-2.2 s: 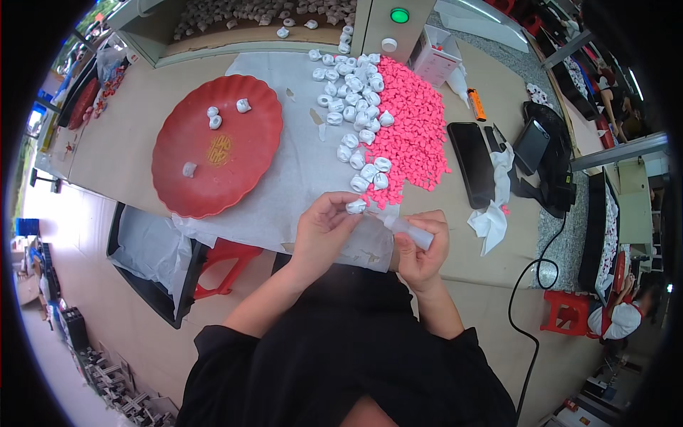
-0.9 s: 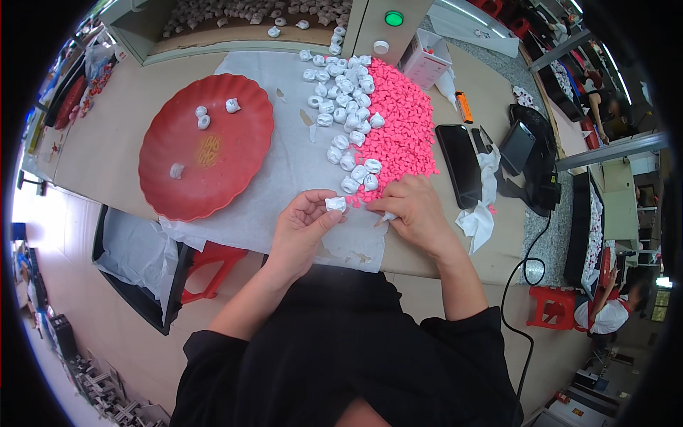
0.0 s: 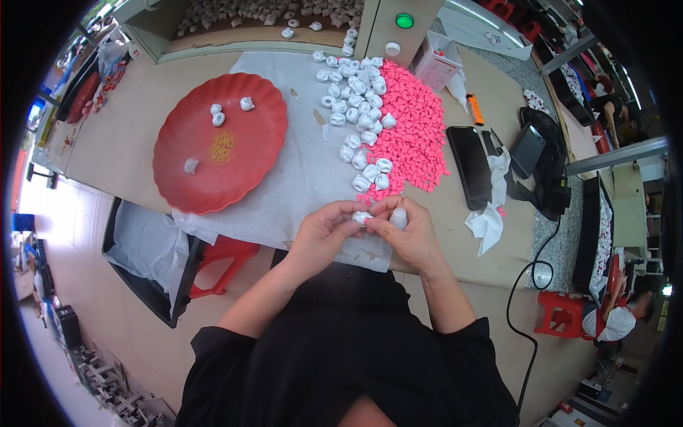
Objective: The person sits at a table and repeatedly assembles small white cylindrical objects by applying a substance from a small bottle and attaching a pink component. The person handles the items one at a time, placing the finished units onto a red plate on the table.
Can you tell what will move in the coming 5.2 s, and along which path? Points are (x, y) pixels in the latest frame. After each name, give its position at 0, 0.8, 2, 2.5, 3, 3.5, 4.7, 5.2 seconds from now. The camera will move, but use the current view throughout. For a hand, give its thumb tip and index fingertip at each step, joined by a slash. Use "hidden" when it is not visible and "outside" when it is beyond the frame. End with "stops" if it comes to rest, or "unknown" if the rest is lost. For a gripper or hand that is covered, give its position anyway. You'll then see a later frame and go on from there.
small translucent glue bottle: (399, 218) (393, 227) (394, 223) (391, 230) (404, 215) (427, 206) (409, 224) (408, 225)
small white cylindrical piece: (361, 217) (357, 213) (359, 210) (357, 211) (258, 163) (184, 152) stops
small white cylindrical piece: (361, 184) (361, 184) (361, 184) (361, 184) (361, 184) (360, 187) (354, 205) (354, 206)
tiny pink component: (367, 221) (364, 215) (366, 209) (364, 212) (268, 165) hidden hidden hidden
left hand: (357, 224)/(367, 209) (356, 220)/(364, 206) (357, 212)/(363, 198) (359, 217)/(364, 200) (277, 176)/(271, 157) (360, 196)/(360, 176) (355, 218)/(353, 199) (355, 218)/(354, 200)
right hand: (370, 223)/(373, 210) (370, 221)/(369, 212) (371, 216)/(369, 210) (369, 221)/(371, 213) (384, 219)/(392, 197) (432, 205)/(429, 185) (398, 228)/(412, 215) (392, 229)/(410, 215)

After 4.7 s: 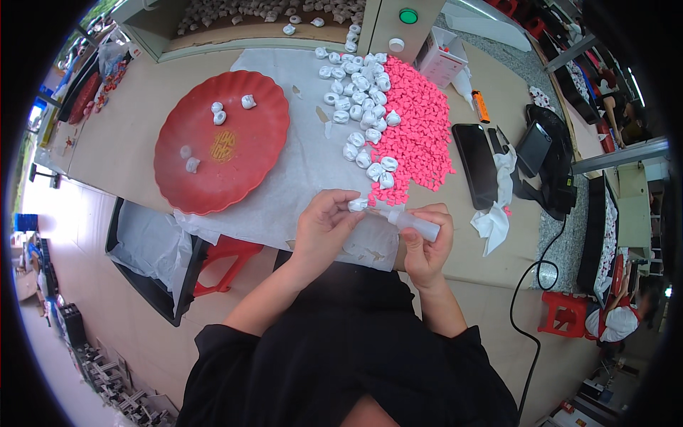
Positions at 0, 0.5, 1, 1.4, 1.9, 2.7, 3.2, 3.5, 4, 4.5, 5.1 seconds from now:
small translucent glue bottle: (414, 224) (413, 225) (411, 228) (411, 227) (410, 229) (399, 206) (414, 215) (415, 225) (409, 222) (408, 228) (406, 229)
small white cylindrical piece: (357, 204) (358, 205) (358, 205) (357, 204) (357, 203) (314, 196) (330, 201) (366, 209) (370, 218) (369, 219) (372, 223)
tiny pink component: hidden hidden hidden hidden hidden hidden (378, 204) (379, 217) (375, 221) (374, 220) (376, 228)
left hand: (359, 217)/(357, 198) (359, 218)/(358, 199) (361, 217)/(359, 199) (359, 216)/(358, 198) (358, 217)/(358, 198) (321, 207)/(319, 188) (338, 212)/(337, 193) (366, 218)/(371, 198) (365, 226)/(375, 210) stops
right hand: (402, 228)/(417, 215) (397, 229)/(415, 215) (394, 231)/(415, 217) (395, 229)/(415, 216) (393, 232)/(413, 220) (390, 214)/(395, 196) (383, 210)/(383, 202) (384, 221)/(384, 213) (379, 223)/(381, 215) (378, 224)/(379, 218) (379, 232)/(382, 224)

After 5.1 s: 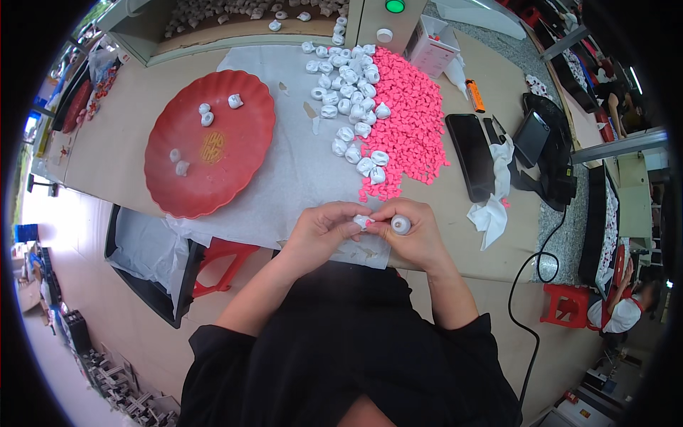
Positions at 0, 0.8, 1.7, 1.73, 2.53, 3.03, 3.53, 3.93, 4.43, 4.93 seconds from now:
small translucent glue bottle: (400, 224) (394, 232) (406, 216) (405, 218) (396, 234) (405, 226) (412, 210) (428, 195) (411, 217) (405, 219)
small white cylindrical piece: (362, 221) (360, 214) (368, 213) (367, 212) (367, 210) (350, 203) (182, 122) stops
small white cylindrical piece: (366, 167) (366, 167) (366, 167) (366, 167) (366, 167) (366, 167) (363, 173) (360, 178) (344, 200) (345, 201)
small white cylindrical piece: (353, 154) (353, 154) (353, 154) (353, 154) (353, 154) (353, 154) (343, 160) (334, 164) (330, 172) (330, 172)
tiny pink component: (369, 224) (365, 215) (371, 209) (371, 209) (369, 213) (354, 204) hidden hidden hidden hidden
left hand: (358, 226)/(368, 210) (359, 219)/(366, 204) (362, 210)/(369, 195) (362, 211)/(369, 195) (366, 218)/(371, 198) (339, 207)/(339, 187) (358, 175)/(374, 147) (347, 196)/(355, 169) (349, 211)/(343, 192) (351, 212)/(345, 193)
right hand: (372, 228)/(375, 220) (371, 223)/(372, 213) (376, 212)/(376, 208) (375, 212)/(375, 209) (372, 222)/(376, 213) (377, 223)/(383, 209) (408, 213)/(407, 196) (431, 197)/(433, 182) (402, 220)/(414, 205) (393, 224)/(407, 208)

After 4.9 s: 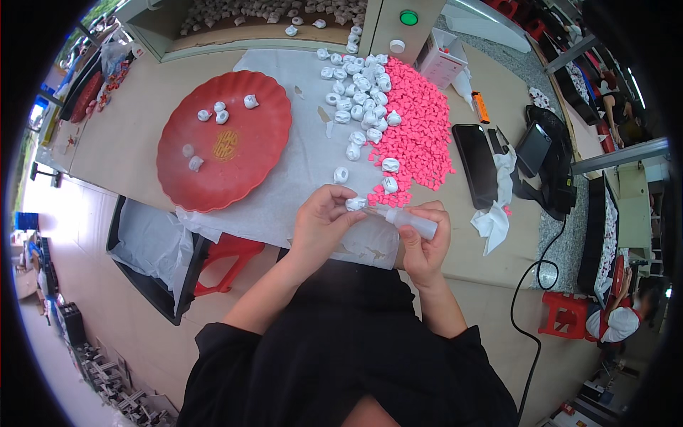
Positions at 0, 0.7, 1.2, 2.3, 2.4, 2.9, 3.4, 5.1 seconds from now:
small translucent glue bottle: (413, 222) (409, 224) (409, 224) (409, 225) (410, 225) (441, 208) (441, 206) (403, 222)
small white cylindrical piece: (355, 203) (357, 205) (357, 206) (354, 204) (355, 204) (353, 204) (355, 204) (363, 218)
left hand: (360, 214)/(355, 196) (361, 216)/(356, 198) (362, 217)/(356, 198) (358, 215)/(353, 196) (358, 214)/(353, 196) (359, 215)/(354, 196) (363, 215)/(355, 198) (359, 226)/(371, 209)
right hand: (401, 226)/(415, 212) (395, 228)/(411, 214) (395, 229)/(412, 213) (393, 229)/(411, 215) (392, 230)/(411, 216) (437, 214)/(445, 198) (427, 212)/(434, 198) (374, 222)/(375, 215)

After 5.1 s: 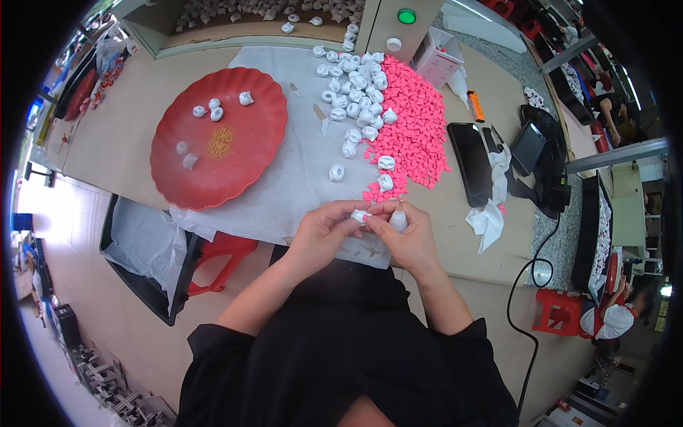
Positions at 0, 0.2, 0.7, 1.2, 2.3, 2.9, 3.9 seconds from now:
small translucent glue bottle: (398, 220) (397, 220) (388, 234) (402, 218) (383, 245) (405, 231) (429, 206)
small white cylindrical piece: (359, 216) (358, 212) (358, 214) (361, 211) (358, 215) (327, 199) (196, 127)
small white cylindrical piece: (336, 173) (336, 173) (336, 173) (336, 173) (336, 173) (336, 173) (356, 200)
tiny pink component: (365, 218) (364, 214) (362, 216) (369, 209) (361, 219) (336, 199) hidden
left hand: (354, 223)/(366, 206) (359, 219)/(370, 203) (356, 221)/(368, 205) (356, 211)/(363, 200) (359, 222)/(368, 204) (324, 207)/(323, 188) (360, 213)/(360, 188)
right hand: (370, 220)/(370, 213) (369, 217)/(369, 210) (367, 221)/(369, 216) (376, 213)/(373, 208) (366, 232)/(370, 217) (376, 225)/(385, 208) (430, 208)/(429, 194)

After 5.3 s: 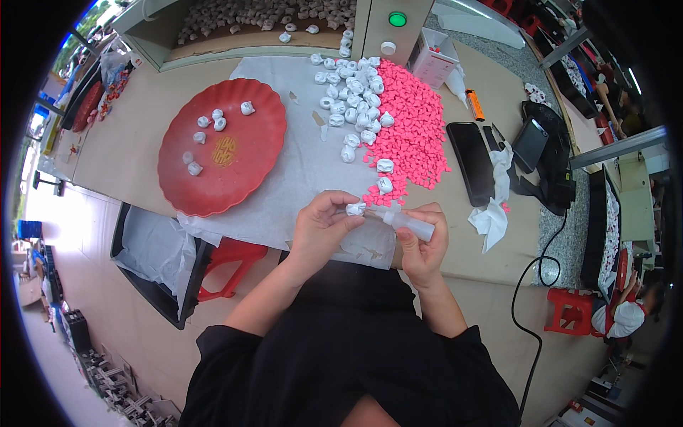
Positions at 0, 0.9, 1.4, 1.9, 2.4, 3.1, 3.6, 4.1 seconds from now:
small translucent glue bottle: (410, 224) (410, 225) (408, 227) (435, 211) (444, 198) (441, 202) (421, 220) (410, 218)
small white cylindrical piece: (355, 209) (354, 207) (353, 208) (354, 207) (370, 219) (366, 212) (367, 209) (370, 215)
tiny pink component: hidden hidden hidden hidden hidden (411, 190) (388, 212) (373, 220)
left hand: (359, 220)/(358, 200) (357, 219)/(355, 198) (360, 220)/(355, 199) (360, 220)/(355, 199) (376, 234)/(374, 215) (368, 222)/(368, 204) (365, 216)/(370, 201) (365, 222)/(374, 208)
right hand: (398, 229)/(410, 215) (395, 230)/(410, 216) (394, 232)/(408, 218) (425, 217)/(437, 205) (433, 204)/(439, 189) (416, 199)/(417, 195) (391, 217)/(389, 209) (379, 223)/(382, 211)

